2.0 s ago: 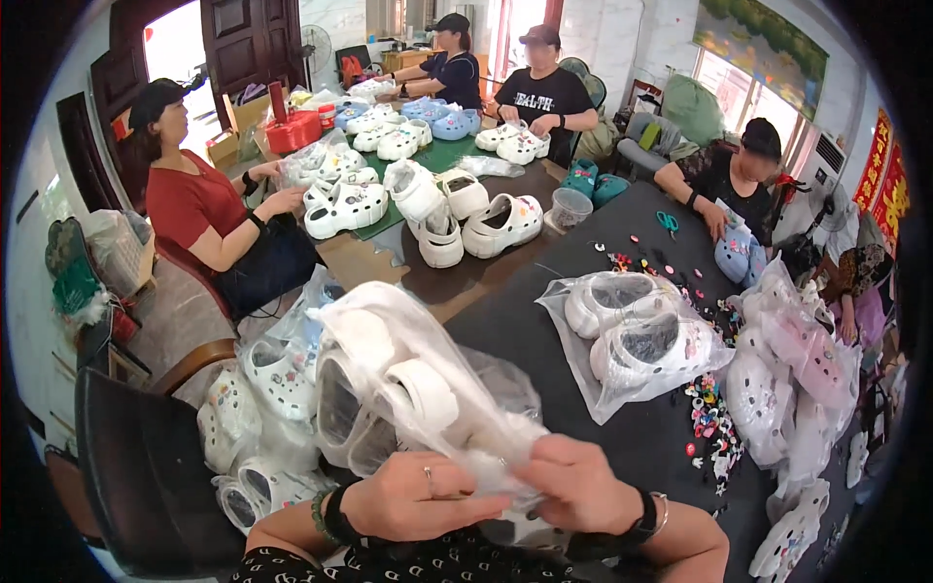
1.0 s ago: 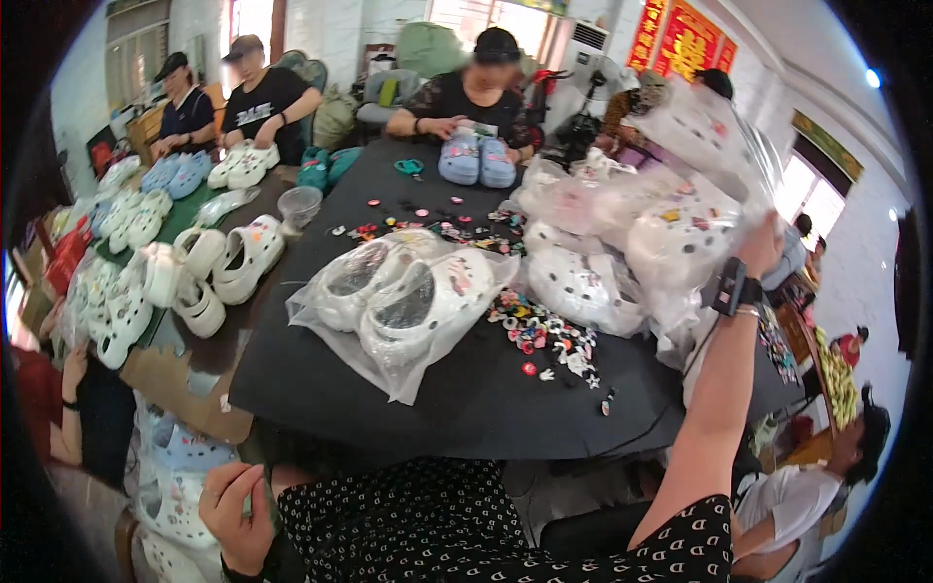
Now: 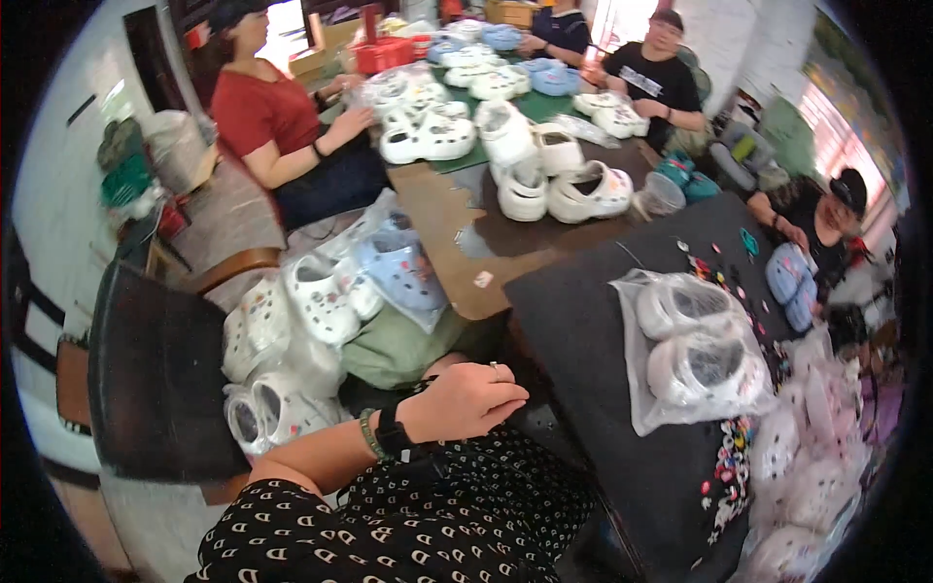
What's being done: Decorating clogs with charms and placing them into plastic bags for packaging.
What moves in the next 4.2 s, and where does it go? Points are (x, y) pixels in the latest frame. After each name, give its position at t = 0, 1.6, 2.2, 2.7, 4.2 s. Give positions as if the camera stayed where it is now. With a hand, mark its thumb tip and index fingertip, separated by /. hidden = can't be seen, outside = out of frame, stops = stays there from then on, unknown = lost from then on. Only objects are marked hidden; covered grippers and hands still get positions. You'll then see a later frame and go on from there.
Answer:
blue clog with charms: (408, 262) (378, 304) (579, 289) (664, 346) (667, 353)
blue clog with charms: (391, 284) (365, 350) (540, 368) (621, 410) (620, 404)
translucent plastic bag: (391, 262) (359, 319) (526, 308) (612, 355) (624, 363)
left hand: (516, 405)/(517, 398) (377, 343)/(346, 310) (544, 401)/(527, 345) (653, 438)/(639, 406) (534, 302)/(547, 305)
right hand: (791, 465)/(803, 467) (665, 472)/(684, 459) (662, 470)/(681, 456) (686, 469)/(690, 461) (694, 448)/(692, 439)

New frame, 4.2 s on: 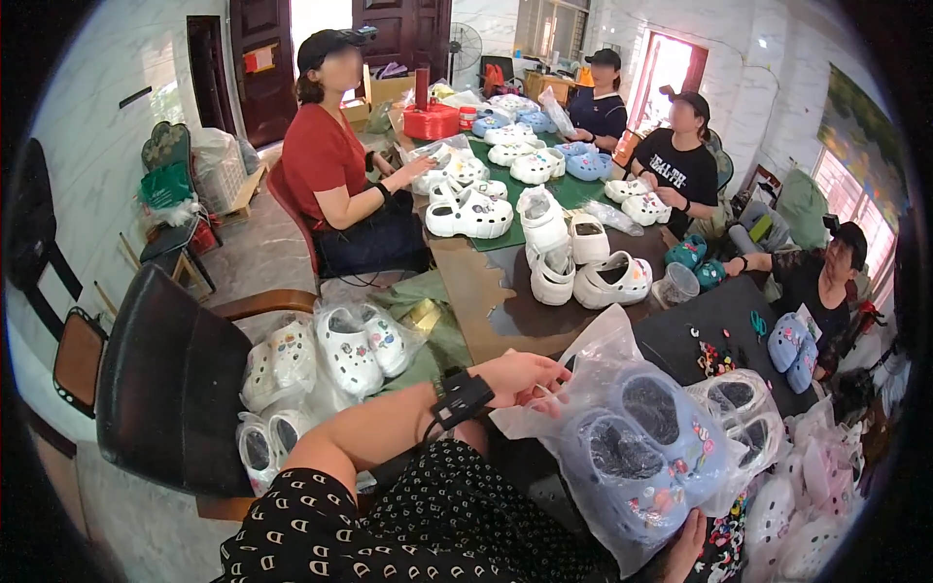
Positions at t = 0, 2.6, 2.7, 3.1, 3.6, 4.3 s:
blue clog with charms: (674, 430) (643, 404) stops
translucent plastic bag: (634, 437) hidden outside (639, 533) (581, 556) (625, 558)
left hand: (559, 379)/(570, 383) (624, 445)/(630, 421) (618, 458)/(622, 441) (601, 525)/(613, 493) (535, 561)/(543, 558) (582, 541)/(613, 512)

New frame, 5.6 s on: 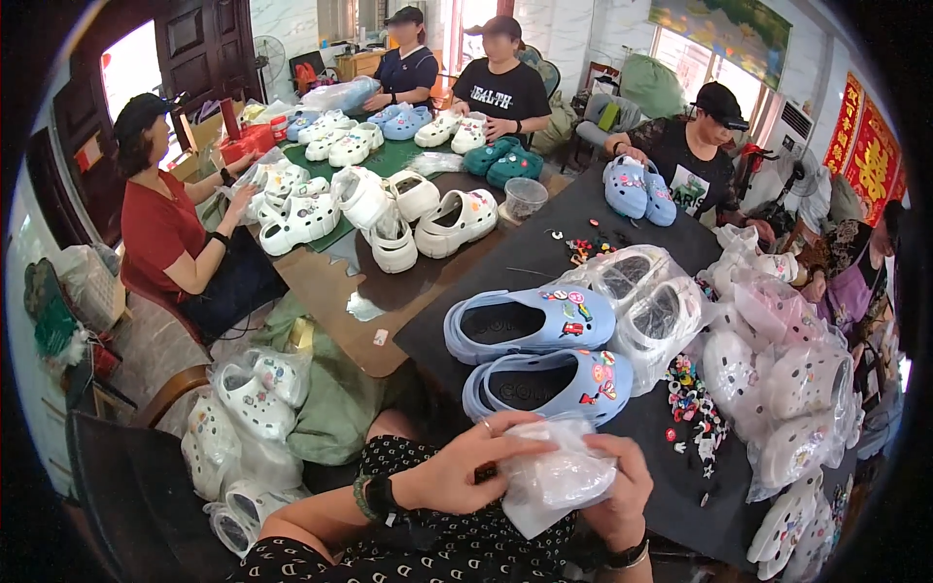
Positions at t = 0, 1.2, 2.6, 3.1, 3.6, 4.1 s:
translucent plastic bag: (554, 471) (472, 333) (517, 325) (503, 309) (512, 301) (525, 311)
left hand: (508, 484)/(552, 448) (439, 332)/(458, 298) (490, 348)/(510, 326) (492, 320)/(488, 313) (503, 310)/(502, 306) (501, 327)/(513, 295)
right hand: (564, 478)/(576, 460) (622, 450)/(635, 428) (615, 454)/(622, 434) (611, 456)/(619, 437) (614, 455)/(622, 436) (618, 448)/(626, 432)

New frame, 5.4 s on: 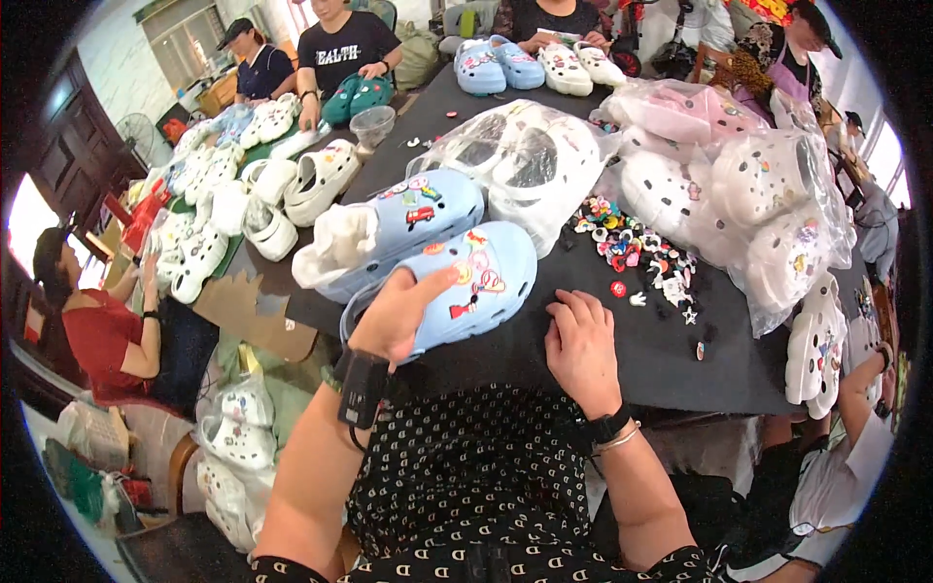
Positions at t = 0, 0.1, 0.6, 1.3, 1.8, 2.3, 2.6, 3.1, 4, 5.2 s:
blue clog with charms: (449, 291) (451, 288) (450, 290) (446, 297) (446, 297) (453, 289) (447, 291) (441, 297) (428, 297) (424, 315)
translucent plastic bag: (338, 243) (338, 243) (338, 243) (338, 243) (338, 243) (338, 243) (338, 243) (338, 243) (342, 222) (336, 243)
left hand: (456, 270)/(457, 256) (456, 275)/(460, 259) (458, 281)/(471, 268) (470, 294)/(482, 281) (480, 287)/(491, 280) (474, 281)/(480, 273) (469, 279)/(476, 272) (465, 273)/(444, 291) (421, 230)/(385, 228) (438, 254)/(429, 254)
right hand: (555, 328)/(555, 308) (555, 327)/(555, 307) (509, 318)/(528, 271) (484, 296)/(496, 251) (508, 257)/(508, 244) (583, 238)/(581, 229) (510, 271)/(511, 225) (478, 310)/(484, 239) (458, 279)/(472, 238) (495, 247)/(479, 201)

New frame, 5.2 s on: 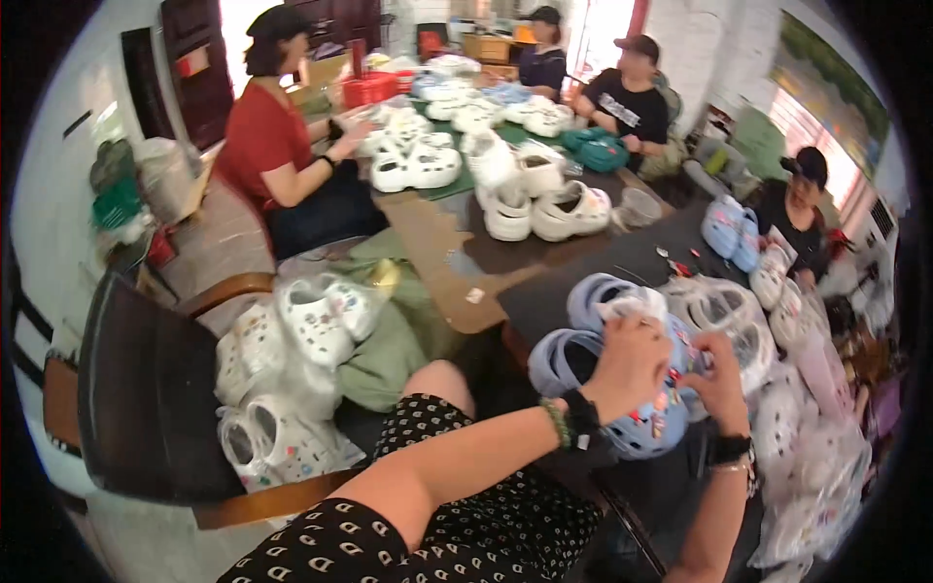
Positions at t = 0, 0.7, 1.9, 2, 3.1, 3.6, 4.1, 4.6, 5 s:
blue clog with charms: (641, 321) (645, 323) (652, 336) (652, 336) (651, 334) (654, 335) stops
left hand: (658, 363)/(656, 358) (664, 361)/(662, 356) (655, 360)/(649, 355) (655, 360)/(649, 355) (656, 359)/(654, 354) (653, 359)/(645, 357) (649, 357)/(643, 355) stops
right hand: (676, 383)/(696, 346) (694, 364)/(694, 349) (676, 357)/(684, 336) (677, 356)/(684, 336) (685, 346)/(692, 339) (679, 344)/(685, 337) (676, 343)/(679, 326) (689, 327)/(687, 328) (742, 350)/(734, 348)

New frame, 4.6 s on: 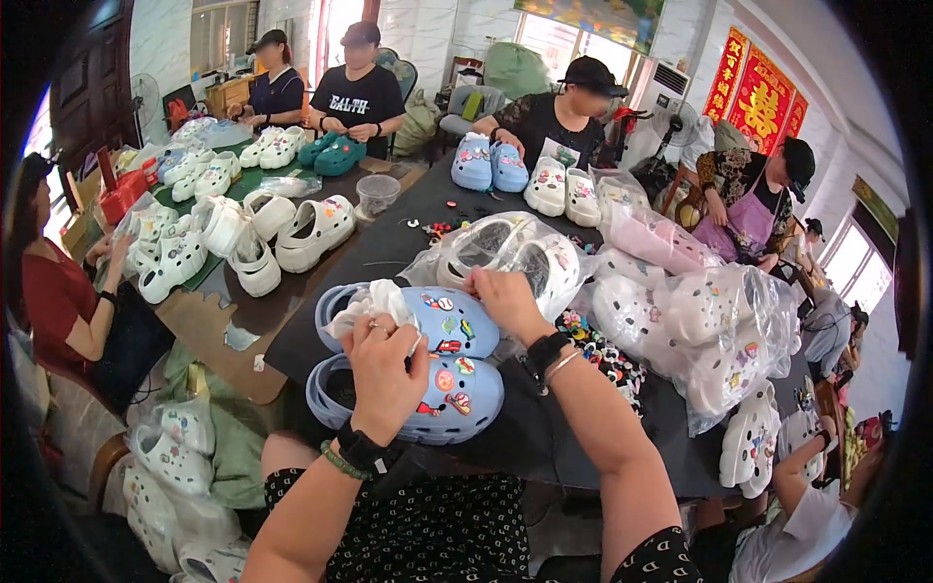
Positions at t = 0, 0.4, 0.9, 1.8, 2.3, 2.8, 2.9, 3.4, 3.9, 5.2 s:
blue clog with charms: (423, 319) (423, 322) (414, 324) (416, 325) (248, 288) (234, 261) (235, 253) (242, 231) (245, 233) (247, 243)
blue clog with charms: (415, 396) (413, 397) (415, 399) (415, 399) (288, 340) (268, 297) (271, 287) (279, 265) stops
translucent plastic bag: (375, 305) (374, 305) (364, 303) (374, 318) (205, 321) (209, 299) (210, 289) (214, 265) (219, 269) (225, 268)
left hand: (422, 344)/(412, 347) (421, 341)/(410, 342) (399, 353)/(389, 322) (366, 376)/(368, 348) (242, 368)/(224, 369) (239, 319)/(227, 317) (241, 307)/(227, 308) (246, 278)/(229, 277) (253, 288)/(234, 279) (224, 391)/(196, 372)
right hand: (468, 284)/(470, 284) (531, 277)/(523, 279) (544, 407)/(559, 372) (516, 417)/(520, 401) (517, 418)/(520, 403) (523, 423)/(523, 407) (524, 424)/(523, 408) (522, 426)/(521, 410) (518, 422)/(519, 405) (525, 416)/(527, 401)

